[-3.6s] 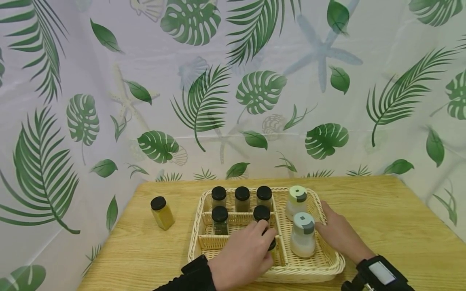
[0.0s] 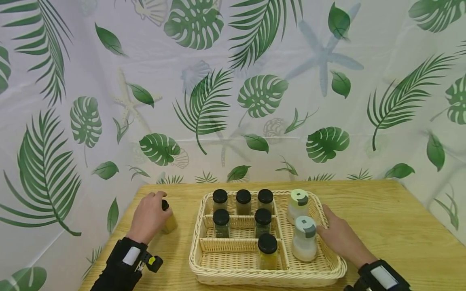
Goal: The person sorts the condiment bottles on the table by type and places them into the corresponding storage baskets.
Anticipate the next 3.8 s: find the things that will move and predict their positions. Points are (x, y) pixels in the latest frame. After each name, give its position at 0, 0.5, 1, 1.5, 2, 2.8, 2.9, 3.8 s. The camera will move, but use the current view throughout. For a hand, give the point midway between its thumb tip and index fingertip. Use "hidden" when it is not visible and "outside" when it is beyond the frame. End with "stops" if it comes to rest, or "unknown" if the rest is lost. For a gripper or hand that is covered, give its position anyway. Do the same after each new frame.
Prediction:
black-lidded jar of yellow powder: (167, 217) (172, 212) (181, 211) (194, 222) (209, 239) (217, 254) (217, 255) (217, 251)
left hand: (180, 197) (186, 193) (195, 193) (208, 202) (222, 220) (230, 239) (230, 240) (228, 218)

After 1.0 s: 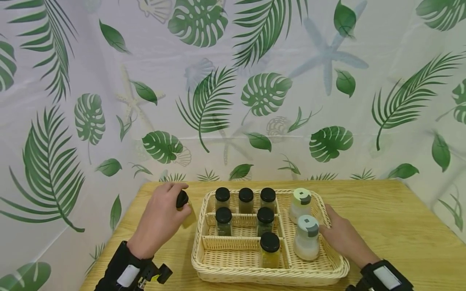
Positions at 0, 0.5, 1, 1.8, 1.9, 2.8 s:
black-lidded jar of yellow powder: (184, 209) (197, 220) (212, 237) (219, 252) (219, 254) (220, 249)
left hand: (197, 191) (211, 200) (225, 218) (232, 237) (232, 239) (230, 216)

